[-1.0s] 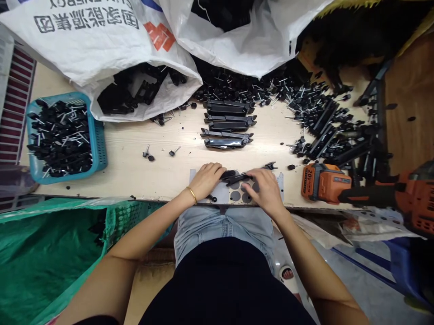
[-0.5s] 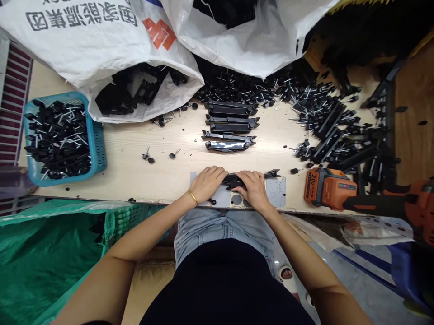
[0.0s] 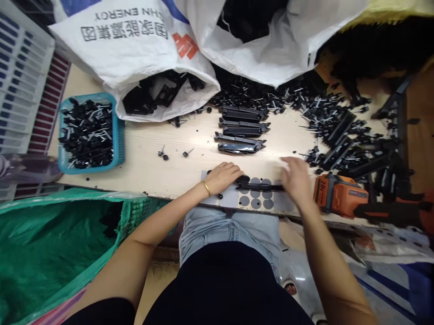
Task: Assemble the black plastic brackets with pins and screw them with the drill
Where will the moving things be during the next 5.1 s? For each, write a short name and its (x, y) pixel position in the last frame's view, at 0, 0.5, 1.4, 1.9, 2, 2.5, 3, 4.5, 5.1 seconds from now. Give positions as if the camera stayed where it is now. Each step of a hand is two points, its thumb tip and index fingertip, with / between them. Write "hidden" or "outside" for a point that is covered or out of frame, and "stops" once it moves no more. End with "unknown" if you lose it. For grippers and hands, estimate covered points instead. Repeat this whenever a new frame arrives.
black folding bracket: (248, 184) (244, 182) (240, 179) (240, 180) (239, 180) (241, 178) (253, 180) (244, 193) (244, 191)
black-headed metal pin: (187, 153) (186, 153) (201, 172) (208, 171) (208, 174) hidden hidden hidden hidden
black-headed metal pin: hidden (300, 152) (245, 177) (247, 178) hidden hidden hidden hidden hidden
left hand: (236, 179)/(242, 175) (183, 155)/(188, 150) (199, 172)/(206, 169) (209, 174)/(213, 171) (210, 174)/(212, 171) (215, 177)/(213, 171) (236, 197)/(233, 195) (240, 194)/(248, 186) (239, 191)/(246, 186)
right hand: (281, 168)/(277, 160) (303, 154)/(299, 150) (247, 180)/(243, 178) (248, 185)/(243, 176) (247, 190)/(244, 177) (248, 185)/(244, 174) (284, 174)/(261, 174) (255, 170)/(248, 189) (258, 170)/(245, 186)

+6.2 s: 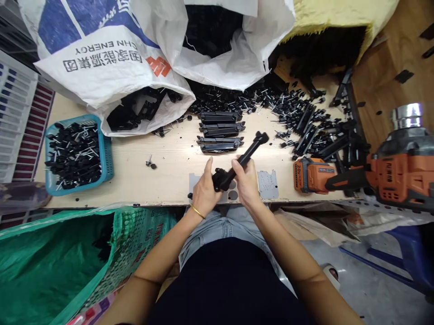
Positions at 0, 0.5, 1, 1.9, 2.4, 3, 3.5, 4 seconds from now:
black folding bracket: (231, 174) (225, 234) (222, 211) (225, 160) (221, 160) stops
short black ball-end link: hidden hidden hidden hidden hidden (170, 168) (204, 177) (218, 182)
long black plastic bar: hidden hidden hidden hidden (215, 38) (245, 162) (232, 190) (226, 183)
left hand: (222, 186)/(212, 160) (221, 252)/(220, 225) (227, 234)/(228, 201) (242, 170)/(241, 157) (164, 107)/(156, 102) (178, 166)/(173, 166) (209, 182)/(204, 170) (219, 182)/(218, 174)
right hand: (241, 158)/(239, 159) (226, 251)/(247, 248) (235, 213)/(230, 212) (220, 61)/(221, 60) (221, 51)/(222, 48) (255, 169)/(252, 161) (234, 188)/(237, 184) (229, 189)/(228, 186)

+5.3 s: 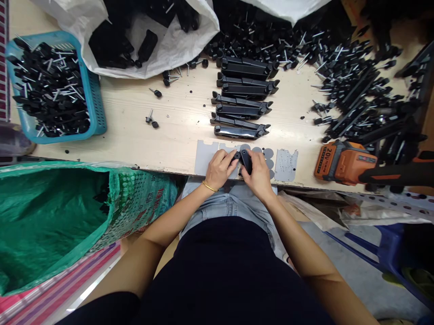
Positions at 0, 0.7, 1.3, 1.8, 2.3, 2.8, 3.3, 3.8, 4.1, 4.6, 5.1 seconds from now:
short black ball-end link: (235, 157) (236, 154) (233, 155) (235, 160) (236, 160) (225, 160) (223, 163) (225, 161) (225, 154) (224, 181) (240, 195)
long black plastic bar: (245, 162) (246, 160) (245, 161) (244, 162) (245, 161) (243, 172) (242, 171) (242, 168) (243, 167) (233, 154) (239, 162)
black forked plastic arm: hidden hidden hidden hidden hidden hidden hidden hidden (347, 95) (285, 165) (290, 146)
left hand: (238, 160)/(237, 151) (240, 160)/(238, 150) (237, 158)/(240, 149) (241, 153)/(244, 145) (243, 154)/(246, 146) (232, 153)/(237, 146) (227, 155)/(232, 144) (226, 155)/(232, 139) (237, 162)/(248, 159) (232, 157)/(235, 148) (247, 168)/(245, 164)
right hand: (244, 166)/(244, 150) (243, 166)/(243, 151) (244, 166)/(243, 150) (245, 166)/(243, 148) (246, 166)/(245, 146) (261, 140)/(256, 137) (366, 9)/(363, 16) (393, 6)/(377, 13) (324, 126)/(342, 100) (307, 132)/(308, 137) (271, 152)/(277, 156)

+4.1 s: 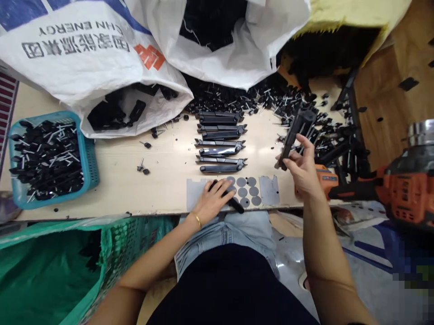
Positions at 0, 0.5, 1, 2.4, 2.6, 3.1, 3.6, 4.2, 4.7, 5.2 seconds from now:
short black ball-end link: (212, 187) (215, 213) (232, 226) hidden hidden (207, 214) (206, 212) (206, 200) (203, 197) (203, 197)
long black plastic bar: (229, 198) (218, 187) (224, 194) (229, 215) (229, 213) (222, 192) (221, 190) (222, 184) stops
black forked plastic arm: (293, 135) (265, 192) (263, 178) (252, 185) (256, 185) (256, 188) (251, 187) (255, 191) stops
black-headed metal pin: (146, 172) (146, 172) (146, 172) (146, 172) (146, 172) (146, 172) (146, 172) (146, 172) (142, 171) (192, 184)
black-headed metal pin: hidden hidden hidden hidden hidden hidden hidden (280, 140) (270, 148) (241, 184)
left hand: (222, 196)/(232, 191) (218, 192)/(219, 183) (231, 202)/(230, 197) (230, 222)/(231, 209) (230, 221)/(230, 207) (219, 196)/(224, 188) (225, 196)/(223, 186) (230, 192)/(232, 182) (147, 172)/(147, 166) (191, 186)/(192, 180)
right hand: (284, 159)/(291, 139) (274, 164)/(276, 166) (248, 186)/(254, 188) (238, 183)/(242, 195) (241, 183)/(245, 194) (247, 187)/(249, 198) (230, 198)/(230, 185) (274, 147)/(275, 137) (271, 144)/(271, 140) (242, 187)/(240, 183)

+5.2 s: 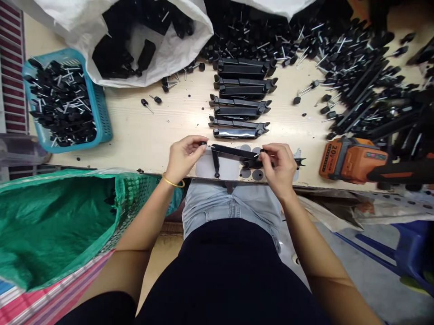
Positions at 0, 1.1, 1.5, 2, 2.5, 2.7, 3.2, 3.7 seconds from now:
short black ball-end link: (216, 162) (216, 164) (218, 191) (247, 202) (246, 206) (249, 212) (248, 204) (218, 174)
long black plastic bar: (235, 153) (234, 150) (233, 159) (244, 164) (237, 173) (239, 175) (237, 170) (253, 149)
black forked plastic arm: (271, 162) (273, 162) (284, 149) (290, 124) (288, 122) (275, 118) (285, 113) (304, 128)
left hand: (205, 146)/(206, 140) (216, 150)/(219, 145) (237, 170)/(233, 164) (254, 173)/(248, 161) (242, 145)/(259, 165) (243, 145)/(259, 166) (241, 138)/(260, 143) (254, 164)/(252, 128)
right hand: (262, 153)/(261, 149) (253, 165)/(251, 150) (271, 167)/(283, 143) (277, 119)/(265, 145) (271, 126)/(258, 147) (259, 124)/(249, 146) (261, 117)/(252, 142) (294, 120)/(269, 136)

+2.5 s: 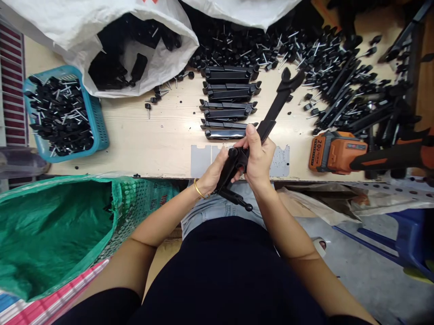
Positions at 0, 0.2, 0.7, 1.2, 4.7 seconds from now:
short black ball-end link: (237, 200) (240, 205) (239, 199) (210, 172) hidden
long black plastic bar: (229, 171) (231, 173) (229, 168) (242, 147) (236, 152)
black forked plastic arm: (270, 119) (258, 116) (266, 112) (286, 124) (242, 145)
orange cordless drill: (380, 156) (380, 156) (380, 156) (380, 156) (306, 91)
left hand: (229, 142)/(247, 161) (229, 142)/(247, 162) (228, 136)/(247, 140) (243, 161)/(238, 127) (240, 124)/(235, 113)
right hand: (252, 123)/(244, 143) (241, 122)/(236, 143) (243, 116)/(238, 139) (273, 117)/(254, 133) (265, 99)/(268, 88)

